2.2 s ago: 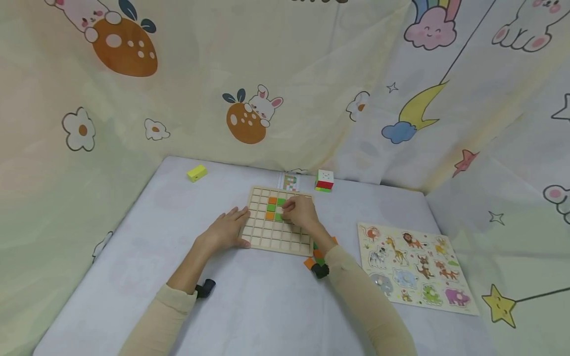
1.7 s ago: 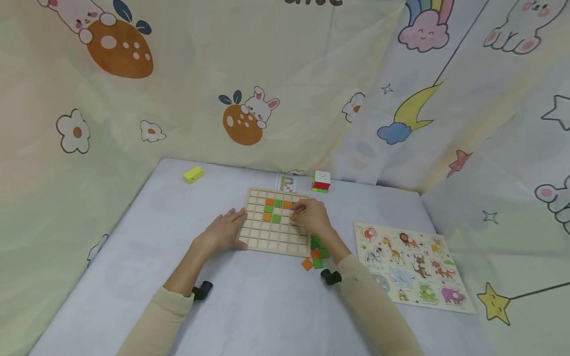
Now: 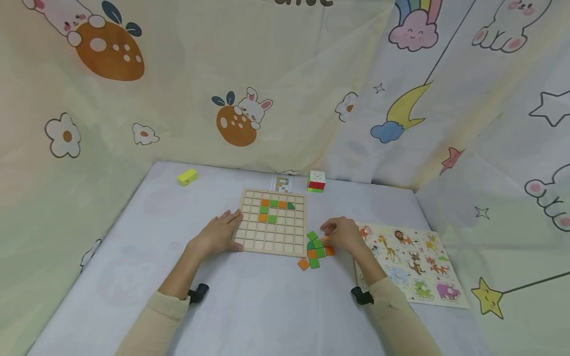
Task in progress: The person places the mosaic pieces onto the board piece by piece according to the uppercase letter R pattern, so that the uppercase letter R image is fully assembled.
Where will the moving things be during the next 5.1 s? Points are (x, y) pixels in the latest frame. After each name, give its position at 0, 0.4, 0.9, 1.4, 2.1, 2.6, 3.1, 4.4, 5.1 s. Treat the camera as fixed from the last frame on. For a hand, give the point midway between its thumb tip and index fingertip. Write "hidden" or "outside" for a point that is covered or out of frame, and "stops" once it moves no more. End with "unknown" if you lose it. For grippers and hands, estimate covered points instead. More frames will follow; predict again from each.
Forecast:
orange square tile: (324, 240) (323, 238) (300, 223) (289, 220) (280, 220) stops
right hand: (325, 237) (323, 227) (304, 215) (291, 211) (284, 213) (286, 214) (288, 219) (312, 244) (314, 232)

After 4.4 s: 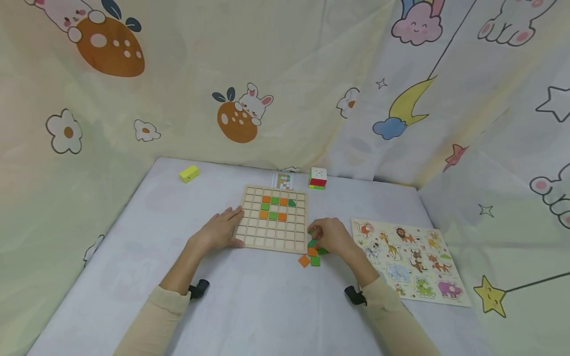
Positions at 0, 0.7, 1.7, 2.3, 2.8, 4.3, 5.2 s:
dark green quarter-circle tile: (312, 243) (314, 232) (297, 220) (290, 218) stops
right hand: (313, 241) (315, 229) (300, 212) (294, 213) (294, 213) (317, 231) (315, 225)

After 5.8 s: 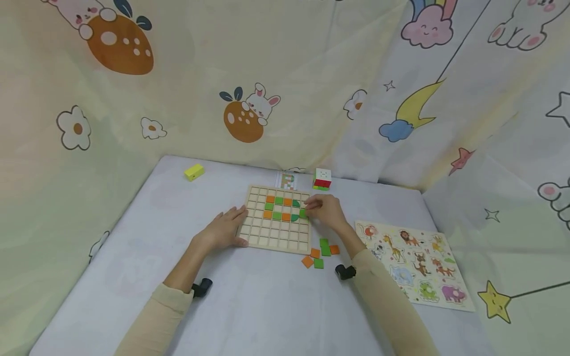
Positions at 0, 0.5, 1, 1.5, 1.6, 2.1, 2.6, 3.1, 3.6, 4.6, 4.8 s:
right hand: (307, 209) (300, 205) (298, 205) (302, 207) (304, 209) (312, 221) (315, 247) (314, 251) (319, 248) (329, 241) (325, 239)

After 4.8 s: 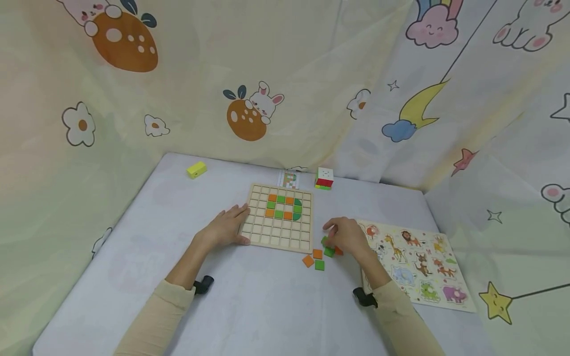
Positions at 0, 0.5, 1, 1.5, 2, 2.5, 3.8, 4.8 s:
green square tile: (325, 241) (308, 231) (287, 223) (272, 219) (268, 222) stops
right hand: (327, 238) (310, 225) (289, 216) (274, 214) (270, 216) (278, 214) (317, 248) (317, 249)

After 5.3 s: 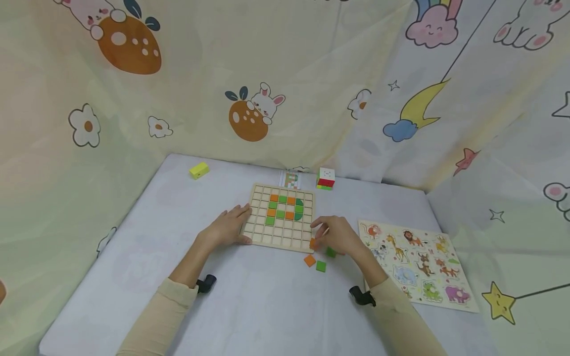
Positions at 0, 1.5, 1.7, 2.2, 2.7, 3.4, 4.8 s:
orange square tile: (314, 243) (279, 223) stops
orange square tile: (310, 260) (310, 260) (310, 260) (310, 260) (310, 260) (309, 262) (273, 231)
right hand: (314, 236) (281, 218) (282, 218) (293, 223) (307, 241) (310, 261) (275, 226)

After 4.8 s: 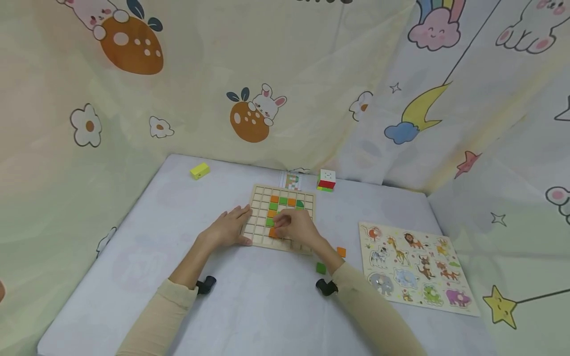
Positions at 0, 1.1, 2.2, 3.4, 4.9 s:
green square tile: (331, 253) (331, 253) hidden (313, 242) (288, 234)
right hand: (276, 227) (273, 228) (321, 246) (316, 237) (290, 230)

